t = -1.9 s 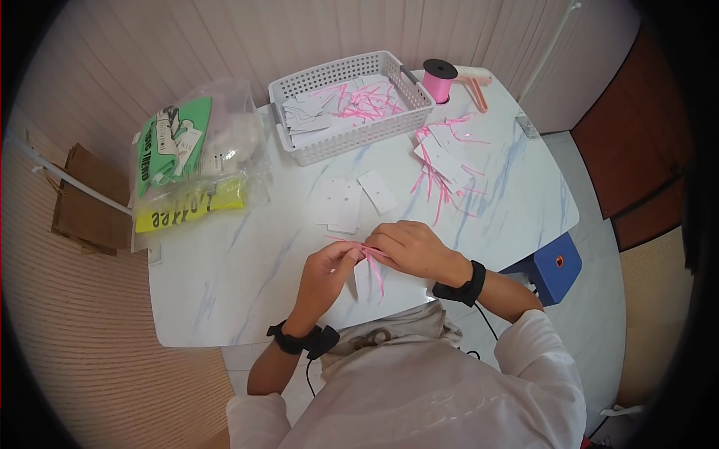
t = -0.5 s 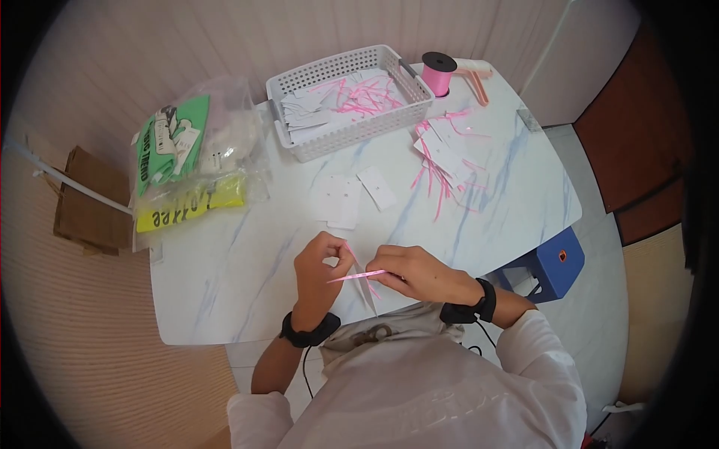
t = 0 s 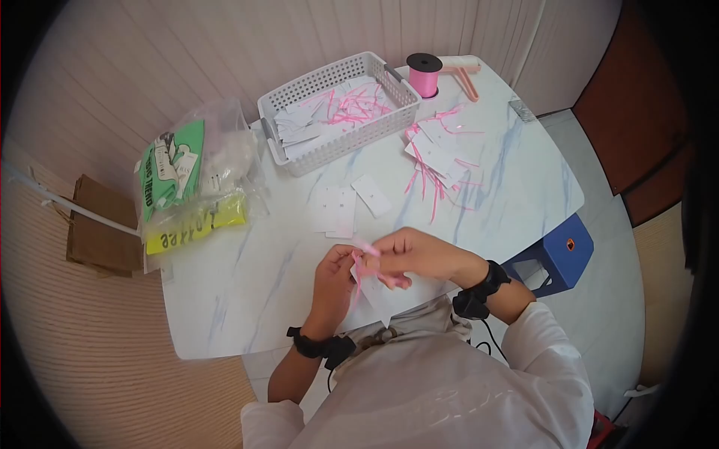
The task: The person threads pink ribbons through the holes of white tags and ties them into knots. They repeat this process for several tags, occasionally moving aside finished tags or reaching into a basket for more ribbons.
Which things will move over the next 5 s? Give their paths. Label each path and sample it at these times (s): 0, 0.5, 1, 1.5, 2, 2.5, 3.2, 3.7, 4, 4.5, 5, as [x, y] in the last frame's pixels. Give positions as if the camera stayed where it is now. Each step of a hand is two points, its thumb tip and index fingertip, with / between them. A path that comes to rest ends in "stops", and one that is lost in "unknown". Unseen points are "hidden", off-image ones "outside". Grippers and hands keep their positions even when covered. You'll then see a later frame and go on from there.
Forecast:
white tags with pink ribbon: [375, 294] [364, 265] [434, 147] [437, 156] stops
white paper tag: [371, 195] [371, 195] [371, 195] [368, 191] [372, 190] [345, 189] [368, 210] stops
white paper tag: [339, 210] [339, 210] [339, 210] [336, 212] [325, 209] [331, 197] [363, 208] [361, 209] [361, 209] [362, 211] hidden
left hand: [355, 255]/[361, 253] [350, 219]/[354, 215] [329, 188]/[333, 191] [337, 223]/[313, 216] [317, 214]/[305, 217] [337, 200]/[343, 199] [359, 223]/[364, 214] stops
right hand: [372, 268]/[362, 276] [393, 266]/[377, 252] [455, 149]/[452, 137] [381, 203]/[399, 189] [379, 191]/[391, 193] [349, 186]/[356, 188] [358, 176]/[358, 187] [358, 172]/[361, 188] [358, 173]/[360, 188] [359, 177]/[360, 187] [356, 182]/[358, 184]

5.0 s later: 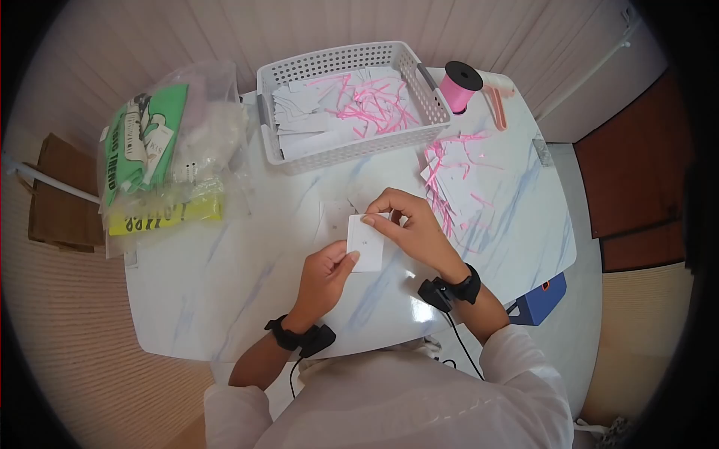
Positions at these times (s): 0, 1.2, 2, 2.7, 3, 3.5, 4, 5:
white paper tag: [365, 242] [320, 240] [306, 245] [329, 256] [334, 252] [341, 251] [337, 249] [344, 254]
pink ribbon piece: hidden [332, 84] [360, 49] [379, 251] [378, 251] [383, 235] [371, 229] [371, 238]
left hand: [355, 253]/[362, 245] [314, 234]/[340, 229] [300, 233]/[324, 219] [318, 240]/[350, 230] [322, 240]/[350, 234] [330, 242]/[356, 235] [324, 237]/[349, 232] [340, 249]/[349, 237]
right hand: [369, 215]/[370, 216] [358, 99]/[355, 94] [369, 67]/[372, 78] [379, 253]/[380, 252] [372, 245]/[362, 226] [367, 237]/[361, 217] [365, 231]/[364, 221] [353, 237]/[363, 234]

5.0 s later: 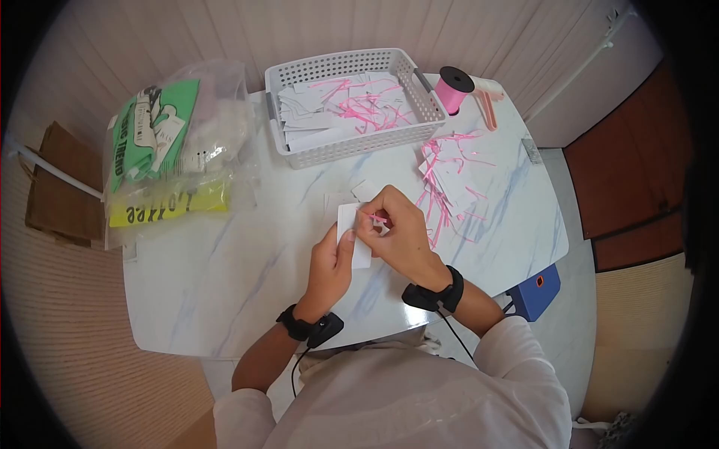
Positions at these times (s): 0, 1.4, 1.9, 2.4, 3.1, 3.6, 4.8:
white paper tag: [353, 235] [354, 235] [375, 249] [380, 255] [355, 236] [360, 238] [356, 233]
pink ribbon piece: [377, 219] [360, 208] [388, 223] [398, 211] [366, 203] [369, 205] [363, 205]
left hand: [348, 232]/[355, 222] [351, 234]/[354, 214] [367, 244]/[379, 224] [372, 247]/[385, 227] [347, 225]/[361, 214] [352, 229]/[363, 215] [348, 225]/[357, 212]
right hand: [361, 218]/[370, 215] [361, 221]/[366, 205] [398, 173]/[389, 176] [412, 141]/[404, 146] [384, 236]/[382, 203] [405, 190]/[395, 184] [382, 201]/[372, 210]

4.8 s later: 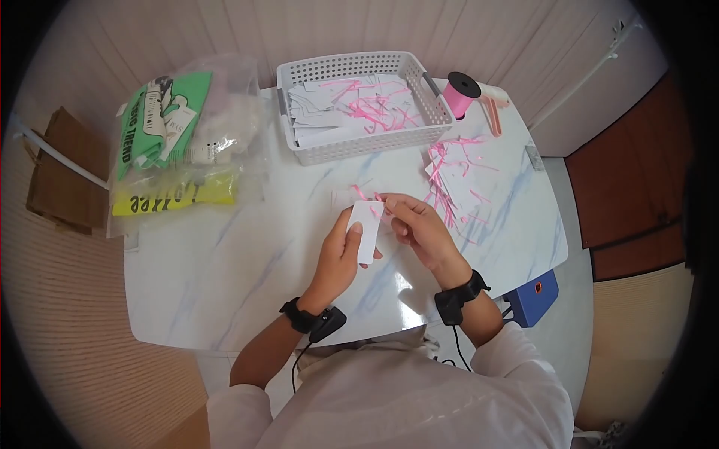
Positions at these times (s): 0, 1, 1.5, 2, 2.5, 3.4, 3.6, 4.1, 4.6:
white paper tag: [364, 230] [376, 239] [381, 240] [384, 249] [386, 252] [378, 265] [387, 262] [394, 266] [391, 268]
pink ribbon piece: [372, 202] [385, 211] [393, 216] [394, 221] [398, 221] [385, 221] [390, 229] [396, 240] [393, 238]
left hand: [357, 222]/[366, 209] [370, 232]/[379, 217] [371, 237]/[379, 218] [375, 249]/[385, 225] [380, 251]/[390, 228] [369, 232]/[375, 229] [367, 231]/[374, 236] [361, 229]/[364, 249] [375, 235]/[376, 250]
right hand: [391, 199]/[380, 208] [397, 220]/[393, 225] [410, 201]/[401, 207] [395, 220]/[392, 230] [401, 214]/[397, 228] [385, 228]/[379, 237] [396, 226]/[388, 231] [405, 241]/[401, 238] [396, 242]/[391, 233]

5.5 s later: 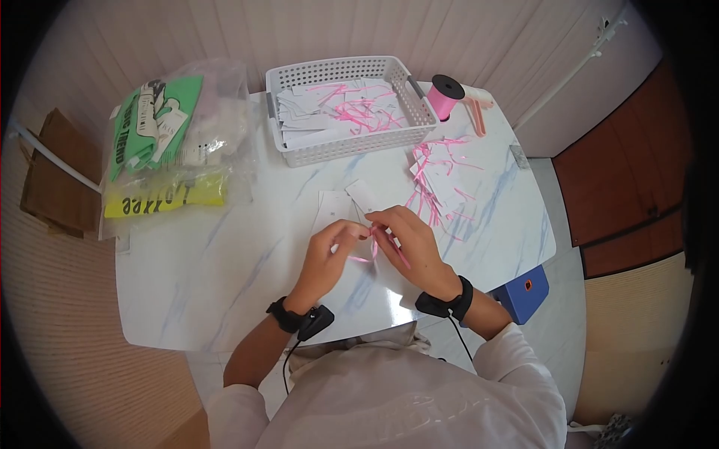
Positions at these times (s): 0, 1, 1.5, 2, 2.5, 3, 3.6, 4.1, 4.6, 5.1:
white paper tag: [380, 264] [376, 245] [376, 241] [369, 247] [368, 262] [363, 263] [444, 179] stops
pink ribbon piece: [373, 239] [367, 232] [374, 233] [374, 249] [368, 259] [352, 260] [432, 166] stops
white paper tag: [334, 208] [334, 208] [334, 208] [334, 208] [334, 208] [334, 208] [334, 208] [333, 215] [329, 199] [337, 193]
left hand: [358, 234]/[365, 232] [355, 229]/[359, 229] [346, 227]/[352, 227] [356, 232]/[362, 235] [350, 225]/[350, 237] [329, 223]/[337, 233] [330, 223]/[308, 216] [324, 227]/[304, 228] [321, 208]/[324, 212] [326, 207]/[333, 207]
right hand: [379, 232]/[374, 218] [385, 237]/[381, 223] [392, 238]/[386, 229] [379, 257]/[380, 250] [379, 269]/[378, 265] [380, 275]/[373, 265] [422, 204]/[424, 195] [382, 217]/[395, 212] [378, 207]/[392, 209] [374, 205]/[371, 209]

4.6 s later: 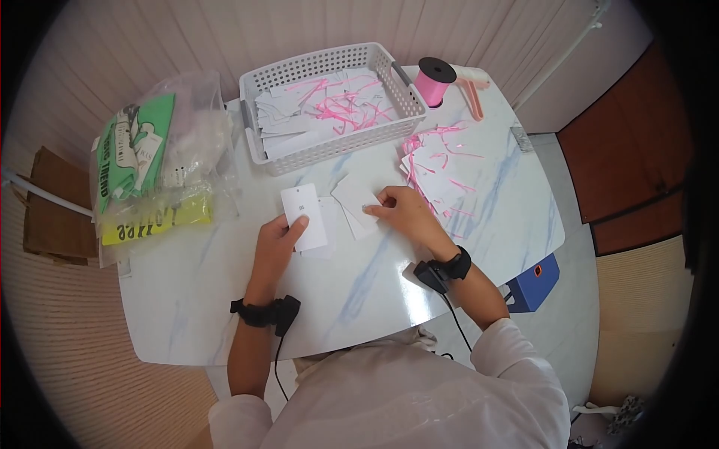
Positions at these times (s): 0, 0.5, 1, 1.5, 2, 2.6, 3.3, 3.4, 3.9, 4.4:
white paper tag: [356, 198] [343, 205] [333, 224] [340, 239] [340, 243] [337, 246] [336, 247] [336, 247] [343, 249] [329, 240]
white paper tag: [304, 217] [311, 211] [324, 225] [338, 238] hidden hidden hidden hidden hidden hidden
left hand: [305, 219]/[310, 222] [310, 219]/[318, 217] [323, 229]/[329, 221] [331, 230]/[336, 227] [328, 231]/[332, 237] [326, 230]/[332, 240] [323, 232]/[323, 242] [322, 231]/[324, 242] [331, 234]/[328, 245] [314, 226]/[336, 227]
right hand: [368, 211]/[383, 211] [359, 212]/[358, 216] [350, 221]/[354, 218] [350, 226]/[353, 233] [348, 228]/[358, 239] [347, 233]/[362, 242] [345, 239]/[364, 247] [344, 239]/[363, 247] [353, 229]/[354, 232] [342, 127]/[342, 125]

